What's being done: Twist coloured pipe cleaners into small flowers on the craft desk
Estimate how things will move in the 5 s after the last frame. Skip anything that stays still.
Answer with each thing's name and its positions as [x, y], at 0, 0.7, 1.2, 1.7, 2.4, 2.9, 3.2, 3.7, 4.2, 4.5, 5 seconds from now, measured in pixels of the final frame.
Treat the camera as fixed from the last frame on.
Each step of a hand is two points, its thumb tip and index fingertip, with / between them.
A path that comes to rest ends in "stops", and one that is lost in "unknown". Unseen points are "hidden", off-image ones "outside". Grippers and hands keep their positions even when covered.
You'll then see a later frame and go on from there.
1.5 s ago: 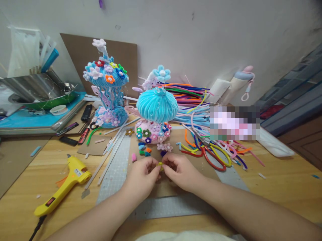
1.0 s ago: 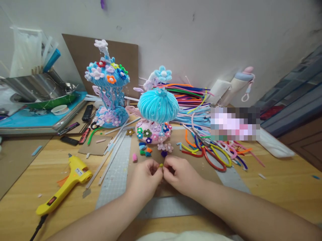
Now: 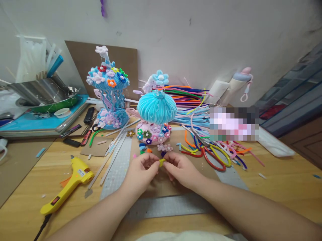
left hand: [162, 163]/[160, 162] [162, 168]/[161, 171] [162, 168]/[160, 170] [164, 163]/[160, 164] [163, 164]/[159, 168] [160, 168]/[158, 172] [159, 169]/[158, 174] [160, 166]/[159, 170] [161, 164]/[159, 168] [159, 168]/[159, 172] [159, 171]/[159, 176]
right hand: [163, 164]/[165, 167] [164, 167]/[165, 174] [163, 167]/[164, 173] [163, 164]/[165, 169] [163, 167]/[165, 174] [164, 167]/[164, 173] [164, 169]/[166, 174] [163, 167]/[166, 173] [164, 164]/[165, 167] [165, 166]/[166, 171] [165, 169]/[169, 177]

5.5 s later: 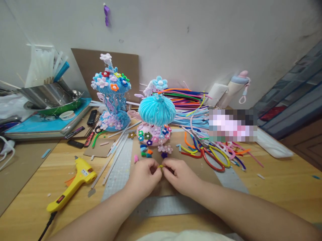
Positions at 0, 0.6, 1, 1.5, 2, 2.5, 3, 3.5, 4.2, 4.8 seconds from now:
yellow pipe cleaner flower: [161, 167] [163, 163] [162, 163] [131, 172] [123, 189] [114, 207] [114, 205] [114, 204] [121, 200] [164, 155]
left hand: [160, 169]/[160, 175] [158, 165]/[161, 166] [160, 166]/[162, 167] [130, 174]/[130, 175] unknown
right hand: [165, 168]/[166, 175] [166, 164]/[163, 163] [165, 164]/[163, 167] [165, 162]/[162, 161] [164, 163]/[161, 163] [163, 164]/[161, 165] [163, 165]/[161, 166] [163, 166]/[161, 166] [162, 166]/[160, 168] [169, 157]/[168, 164]

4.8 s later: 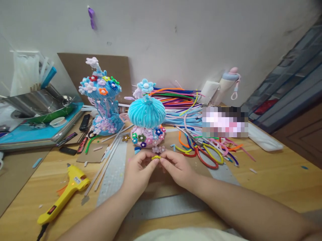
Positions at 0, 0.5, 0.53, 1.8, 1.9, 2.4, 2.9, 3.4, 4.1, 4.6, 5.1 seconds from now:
yellow pipe cleaner flower: [156, 158] [154, 163] [154, 163] [157, 170] [157, 170] [155, 165] [156, 168] [157, 171] [155, 169] [159, 171] [155, 166]
left hand: [159, 160]/[157, 159] [155, 161]/[152, 166] [155, 161]/[152, 166] [159, 171]/[155, 170] [159, 170]/[156, 170] [155, 166]/[154, 166] [156, 167]/[154, 168] [155, 170]/[156, 171] [156, 171]/[157, 172] [157, 173]/[158, 173] [157, 164]/[152, 168]
right hand: [160, 159]/[160, 166] [157, 163]/[157, 166] [157, 163]/[157, 166] [157, 169]/[158, 171] [157, 169]/[158, 171] [156, 163]/[156, 165] [157, 166]/[157, 170] [160, 172]/[162, 177] [161, 171]/[165, 177] [162, 171]/[164, 175] [159, 165]/[159, 168]

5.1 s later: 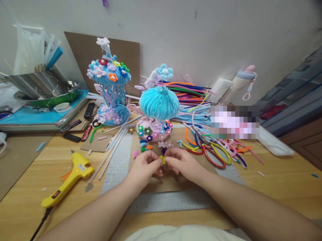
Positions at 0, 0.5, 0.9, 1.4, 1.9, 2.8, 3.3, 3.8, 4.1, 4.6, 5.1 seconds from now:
left hand: [166, 158]/[159, 161] [164, 164]/[161, 167] [166, 160]/[159, 163] [164, 157]/[158, 161] [164, 158]/[159, 162] [165, 169]/[162, 169] [165, 156]/[159, 160] [162, 163]/[160, 167] [160, 165]/[158, 171] [161, 165]/[158, 173] [162, 159]/[159, 166]
right hand: [167, 159]/[167, 162] [167, 164]/[168, 168] [165, 160]/[166, 164] [167, 156]/[167, 161] [165, 159]/[164, 162] [167, 168]/[170, 172] [164, 158]/[165, 162] [165, 163]/[167, 169] [165, 164]/[169, 171] [165, 164]/[170, 171] [164, 160]/[165, 166]

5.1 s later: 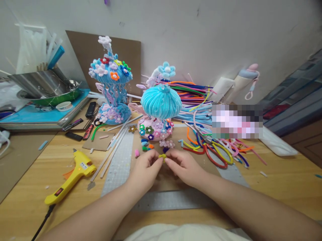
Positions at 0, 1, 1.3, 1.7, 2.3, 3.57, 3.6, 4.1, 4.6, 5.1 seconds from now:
yellow pipe cleaner flower: [163, 157] [163, 168] [171, 149] [173, 154] [173, 154] hidden hidden hidden hidden hidden
blue pipe cleaner flower: hidden [149, 151] [149, 151] [149, 151] [148, 152] [166, 161] [166, 161] [167, 162] [167, 167] [167, 168]
left hand: [163, 158]/[160, 165] [161, 170]/[160, 179] [145, 144]/[145, 147] [131, 143]/[131, 145] [149, 153]/[151, 151] [165, 162]/[165, 164] [165, 162]/[164, 165] [167, 167]/[166, 163] [167, 169]/[167, 165] [165, 170]/[165, 172]
right hand: [166, 159]/[167, 165] [166, 171]/[170, 177] [176, 150]/[174, 153] [179, 146]/[176, 150] [172, 148]/[167, 148] [165, 161]/[166, 164] [165, 160]/[166, 165] [167, 160]/[169, 168] [169, 163]/[171, 168] [168, 160]/[172, 167]

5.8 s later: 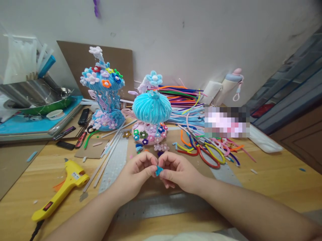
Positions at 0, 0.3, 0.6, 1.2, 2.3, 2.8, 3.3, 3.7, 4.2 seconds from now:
blue pipe cleaner flower: [158, 171] [160, 171] [160, 173] [161, 165] [159, 164] [159, 163] [161, 166] [158, 164] [161, 162]
left hand: [159, 166]/[156, 168] [162, 178]/[158, 168] [163, 177]/[157, 175] [162, 172]/[160, 168] [154, 168]/[156, 168] [154, 169]/[155, 170] [153, 170]/[156, 171] [153, 170]/[156, 170] [157, 174]/[161, 173]
right hand: [160, 174]/[161, 169] [161, 173]/[162, 170] [161, 174]/[162, 173] [162, 163]/[164, 164] [158, 169]/[161, 163] [159, 168]/[161, 164] [160, 172]/[164, 170] [160, 169]/[160, 167] [165, 163]/[163, 165]

